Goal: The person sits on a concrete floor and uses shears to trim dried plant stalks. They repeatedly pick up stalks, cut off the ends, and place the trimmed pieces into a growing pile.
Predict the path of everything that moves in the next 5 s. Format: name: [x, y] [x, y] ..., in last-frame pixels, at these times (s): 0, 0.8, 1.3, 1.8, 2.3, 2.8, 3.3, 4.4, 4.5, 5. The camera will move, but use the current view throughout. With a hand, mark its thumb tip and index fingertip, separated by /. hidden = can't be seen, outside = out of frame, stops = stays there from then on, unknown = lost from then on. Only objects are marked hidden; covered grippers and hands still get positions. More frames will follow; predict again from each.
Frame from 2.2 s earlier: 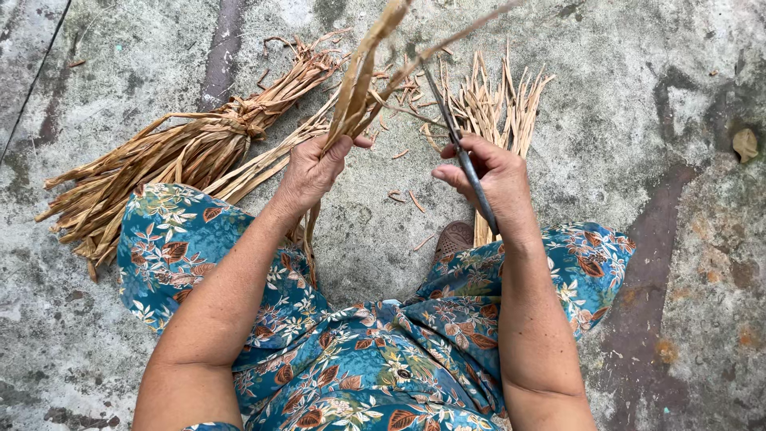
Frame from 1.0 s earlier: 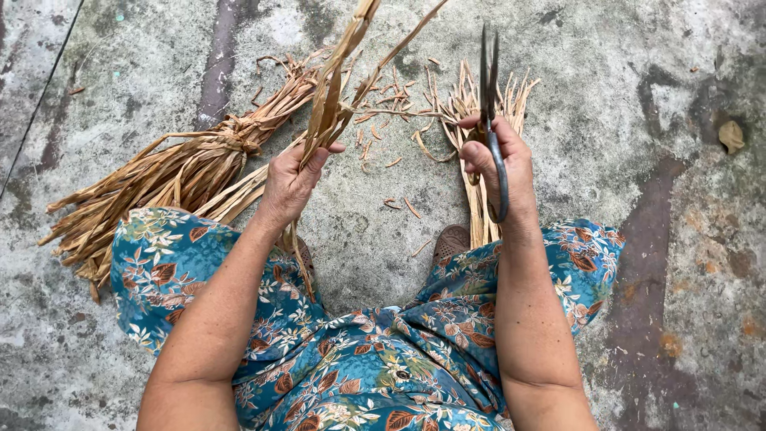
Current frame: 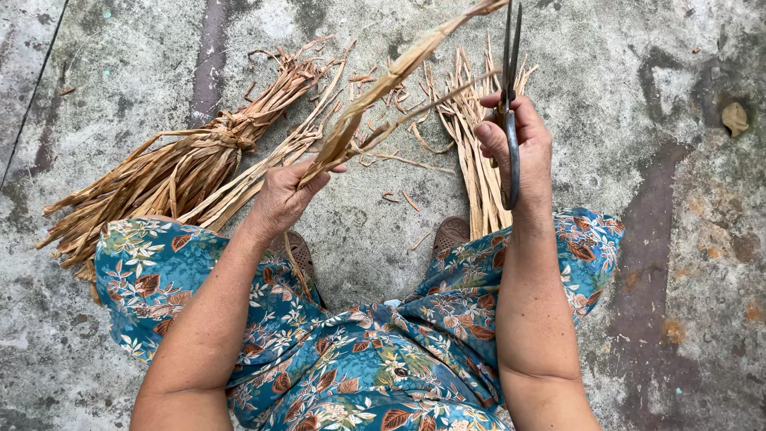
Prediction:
metal shears: [506, 110] [503, 110] [481, 108] [508, 111] [587, 140] [677, 190] [649, 179] [554, 116] [561, 119] [581, 126]
small bunch of dried stalks: [337, 141] [331, 140] [340, 147] [293, 137] [355, 146] [460, 131] hidden hidden hidden hidden
small bunch of dried stalks: [273, 162] [273, 162] [273, 162] [273, 162] [273, 162] [273, 162] [273, 162] [278, 98] [284, 101] [309, 136]
left hand: [331, 176]/[341, 166] [325, 171]/[336, 165] [333, 181]/[345, 172] [319, 158]/[319, 155] [362, 169]/[352, 177] [482, 148]/[483, 162] [407, 181]/[391, 166] [297, 112]/[292, 101] [308, 108]/[304, 102] [337, 125]/[339, 122]
right hand: [474, 123]/[486, 103] [484, 122]/[479, 110] [467, 120]/[459, 112] [493, 111]/[483, 110] [598, 141]/[563, 134] [689, 215]/[646, 195] [670, 201]/[631, 186] [558, 127]/[538, 127] [563, 129]/[544, 130] [578, 123]/[556, 124]

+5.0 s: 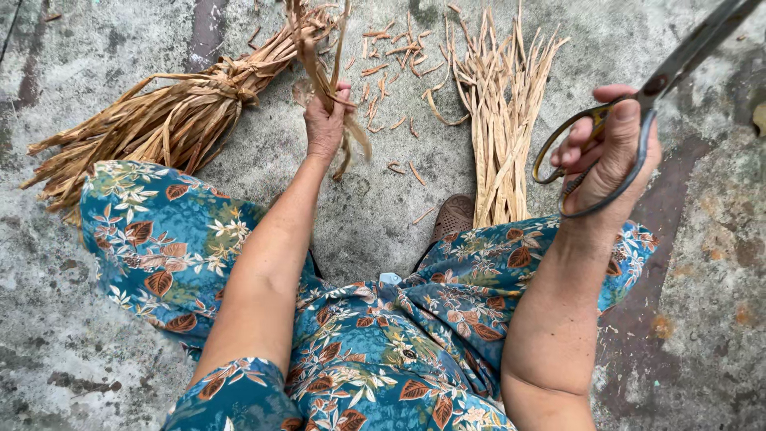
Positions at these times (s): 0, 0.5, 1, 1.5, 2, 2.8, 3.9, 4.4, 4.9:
metal shears: [634, 108] [479, 103] [448, 102] [671, 98] [588, 100] [476, 103] [451, 127] [458, 116] [488, 92]
small bunch of dried stalks: [326, 90] [390, 82] [401, 100] [344, 97] [287, 46] [309, 65] [264, 51] [262, 52] [265, 61]
left hand: [352, 82]/[353, 79] [404, 89]/[406, 86] [412, 121]/[415, 105] [346, 106]/[349, 104] [287, 45]/[294, 62] [325, 84]/[323, 75] [276, 50]/[280, 44] [278, 52]/[283, 50] [276, 71]/[282, 62]
right hand: [634, 104]/[603, 103] [426, 128]/[456, 97] [424, 122]/[438, 97] [618, 87]/[653, 85] [544, 105]/[558, 85] [459, 123]/[451, 115] [439, 132]/[431, 130] [440, 126]/[439, 131] [499, 88]/[464, 92]

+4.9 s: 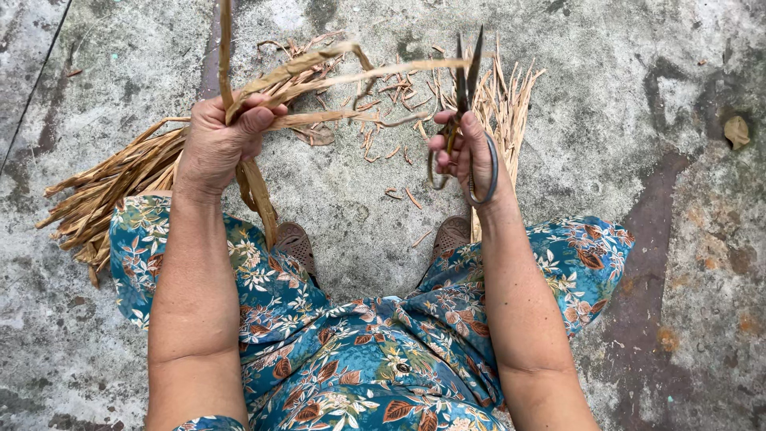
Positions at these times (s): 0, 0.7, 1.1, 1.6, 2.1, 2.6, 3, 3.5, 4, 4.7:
metal shears: [462, 120] [398, 157] [430, 139] [458, 116] [498, 90] [430, 156] [371, 218] [362, 240] stops
small bunch of dried stalks: [254, 102] [261, 106] [273, 106] [304, 154] [298, 155] [263, 124] [223, 103] [256, 109] [532, 187] hidden
large bundle of pale trimmed stalks: [503, 134] [503, 134] [503, 134] [503, 134] [503, 134] [503, 134] [503, 134] [503, 134] [503, 134] [494, 184]
left hand: [265, 110]/[271, 102] [280, 109]/[288, 109] [292, 118]/[296, 114] [319, 176]/[328, 166] [310, 179]/[318, 172] [282, 117]/[293, 97] [226, 79]/[244, 92] [256, 77]/[265, 82] [423, 145]/[423, 134] [477, 263]/[445, 239]
right hand: [471, 115]/[441, 120] [436, 144]/[373, 168] [448, 132]/[408, 145] [459, 133]/[433, 116] [493, 100]/[472, 87] [406, 135]/[410, 136] [362, 228]/[375, 214] [348, 166]/[355, 144] [493, 170]/[501, 175] [485, 225]/[498, 221]

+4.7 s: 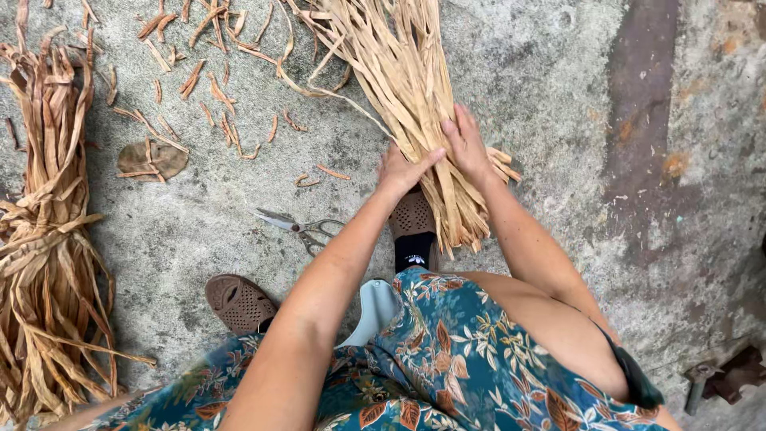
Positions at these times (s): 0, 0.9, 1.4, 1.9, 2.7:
large bundle of pale trimmed stalks: [419, 108] [444, 27] [417, 15] [406, 11] outside
left hand: [446, 154]/[402, 135] [426, 73]/[410, 29] [380, 111]/[355, 4] [401, 94]/[376, 14] outside
right hand: [438, 110]/[453, 88] [416, 93]/[444, 14] [378, 102]/[367, 78] [356, 99]/[356, 68] [317, 87]/[311, 52]

